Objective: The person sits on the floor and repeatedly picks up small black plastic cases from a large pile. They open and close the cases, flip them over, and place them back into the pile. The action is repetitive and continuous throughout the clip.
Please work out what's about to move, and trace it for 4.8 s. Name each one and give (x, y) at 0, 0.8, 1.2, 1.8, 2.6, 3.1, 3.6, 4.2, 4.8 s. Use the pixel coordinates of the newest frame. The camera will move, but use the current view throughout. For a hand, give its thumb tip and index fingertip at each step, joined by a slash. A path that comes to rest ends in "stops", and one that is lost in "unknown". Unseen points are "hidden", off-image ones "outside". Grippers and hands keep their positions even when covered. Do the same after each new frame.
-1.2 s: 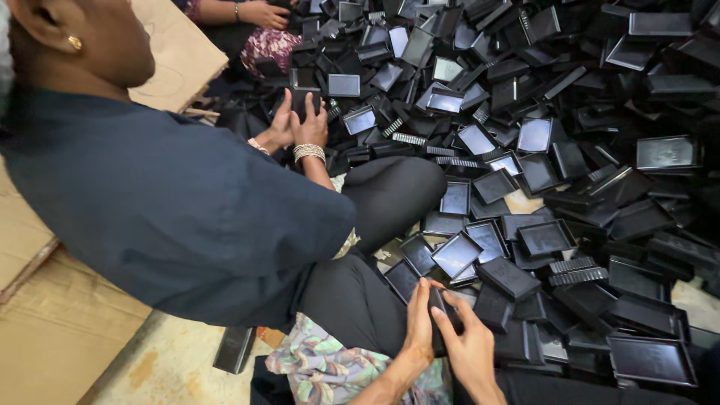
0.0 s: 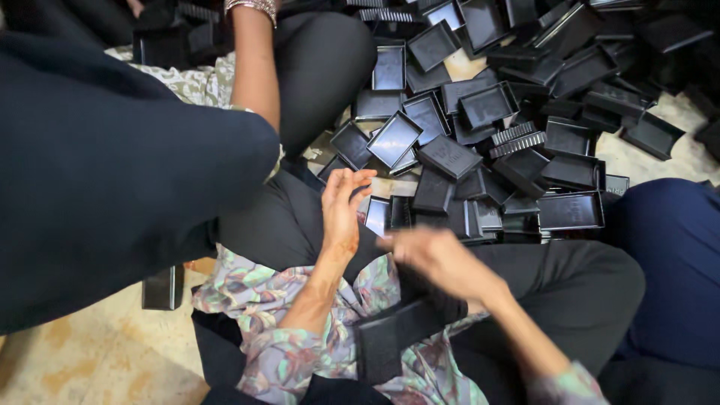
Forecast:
black plastic case: hidden (383, 211) (385, 219) (385, 199) (419, 262) (397, 348) stops
left hand: (344, 170)/(354, 176) (365, 174)/(377, 159) (365, 179)/(389, 173) (362, 183)/(387, 177) (367, 180)/(375, 192) (386, 189)/(386, 208) (401, 189)/(398, 188) (360, 175)/(394, 167) (352, 174)/(391, 172)
right hand: (406, 246)/(388, 234) (485, 63)/(490, 57) unknown

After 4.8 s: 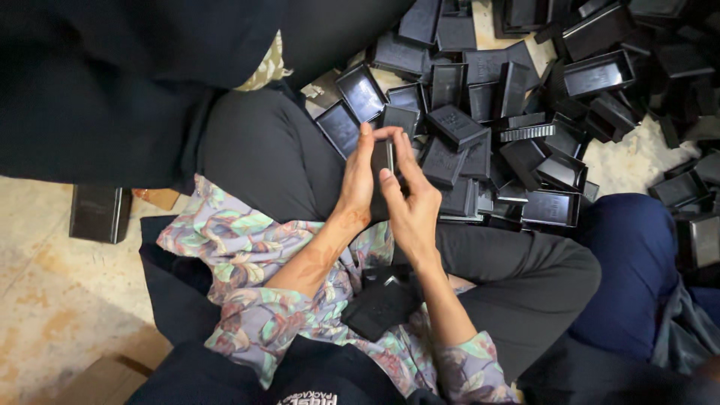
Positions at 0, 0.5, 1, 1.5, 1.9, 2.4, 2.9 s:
black plastic case: (379, 311) (379, 311) (379, 311) (379, 311) (379, 311) (368, 316) (360, 318)
black plastic case with ribbed edge: (384, 174) (386, 174) (403, 159) (431, 170) (444, 289) (406, 333) (390, 340)
left hand: (361, 127)/(399, 134) (368, 129)/(399, 135) (370, 126)/(390, 125) (410, 157)/(412, 141) (385, 289)/(390, 245) (377, 330)/(397, 280) (381, 293)/(399, 248)
right hand: (383, 173)/(399, 134) (388, 173)/(399, 135) (406, 188)/(422, 150) (436, 189)/(451, 171) (461, 293)/(457, 267) (412, 343)/(412, 277) (390, 350)/(391, 262)

